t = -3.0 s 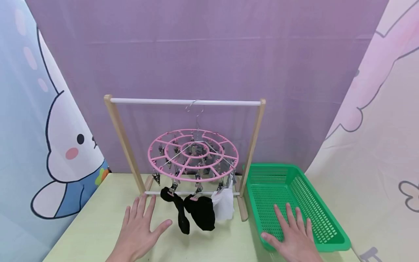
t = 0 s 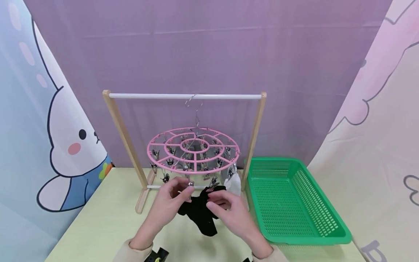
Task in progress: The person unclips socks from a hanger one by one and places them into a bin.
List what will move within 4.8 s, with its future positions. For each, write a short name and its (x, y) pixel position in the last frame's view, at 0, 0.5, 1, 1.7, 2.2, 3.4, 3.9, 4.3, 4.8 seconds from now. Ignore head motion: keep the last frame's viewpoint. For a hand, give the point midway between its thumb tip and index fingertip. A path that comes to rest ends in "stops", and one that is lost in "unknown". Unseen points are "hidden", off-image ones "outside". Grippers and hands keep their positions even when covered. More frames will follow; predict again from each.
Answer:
black sock: (200, 215) (203, 217) (203, 219) (205, 222) (218, 222) (263, 193) (273, 205) (276, 210) (289, 215)
left hand: (192, 187) (196, 187) (197, 189) (193, 188) (187, 185) (178, 179) stops
right hand: (206, 200) (200, 201) (201, 203) (202, 209) (216, 212) (266, 181) (275, 193) (279, 201) (298, 204)

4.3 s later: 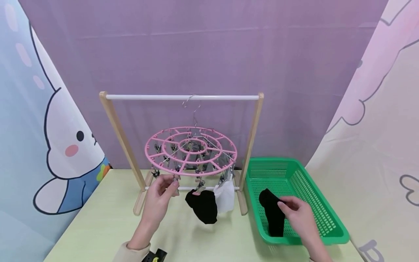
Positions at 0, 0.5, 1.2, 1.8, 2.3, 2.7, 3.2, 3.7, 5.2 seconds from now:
black sock: (274, 210) (286, 215) (300, 228) stops
black sock: (204, 206) (204, 206) (204, 206) (204, 206) (204, 206) (204, 206) (201, 206) (203, 210) (204, 216)
left hand: (176, 181) (175, 181) (174, 181) (173, 181) (173, 181) (173, 182) (174, 182) (169, 183) (197, 189)
right hand: (278, 201) (296, 204) (269, 191) (232, 191) (215, 195) (209, 197) (204, 197) (204, 198) (202, 203)

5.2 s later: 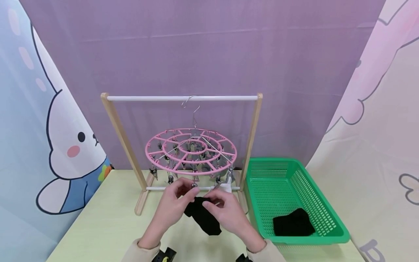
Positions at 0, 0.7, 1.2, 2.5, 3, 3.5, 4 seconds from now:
black sock: (204, 215) (198, 219) (205, 220) (245, 203) (268, 196) (278, 208) (293, 216)
left hand: (196, 189) (193, 188) (185, 185) (169, 180) (166, 178) stops
right hand: (201, 202) (198, 207) (203, 208) (250, 190) (276, 185) (283, 196) (300, 208)

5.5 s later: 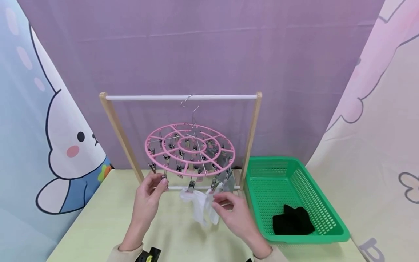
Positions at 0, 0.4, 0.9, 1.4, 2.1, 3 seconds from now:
white sock: (198, 204) (197, 203) (197, 204) (203, 208) (205, 213) (203, 216)
left hand: (164, 179) (167, 179) (167, 178) (173, 185) (196, 188) (193, 190)
right hand: (211, 202) (202, 200) (200, 200) (203, 200) (203, 200) (201, 204)

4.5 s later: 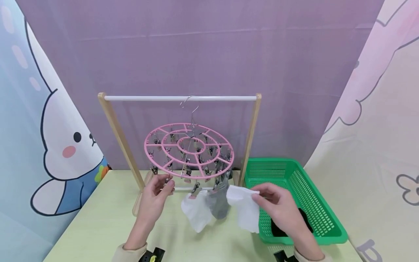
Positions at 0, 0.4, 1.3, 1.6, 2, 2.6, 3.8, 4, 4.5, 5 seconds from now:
white sock: hidden (263, 198) (281, 215) (286, 219) (290, 226) stops

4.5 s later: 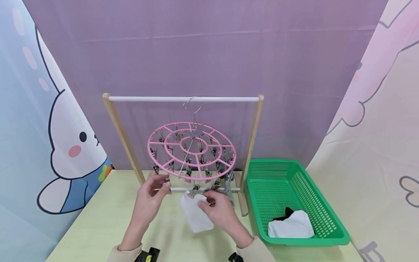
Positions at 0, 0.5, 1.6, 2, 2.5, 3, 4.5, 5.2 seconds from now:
white sock: (196, 213) (199, 213) (200, 220) (198, 220) (198, 223) (214, 220) (270, 201) (284, 212)
left hand: (167, 180) (172, 185) (196, 190) (194, 191) (188, 188) (181, 185) (169, 179) (167, 180)
right hand: (198, 201) (199, 202) (198, 206) (196, 208) (198, 213) (215, 210) (274, 190) (293, 205)

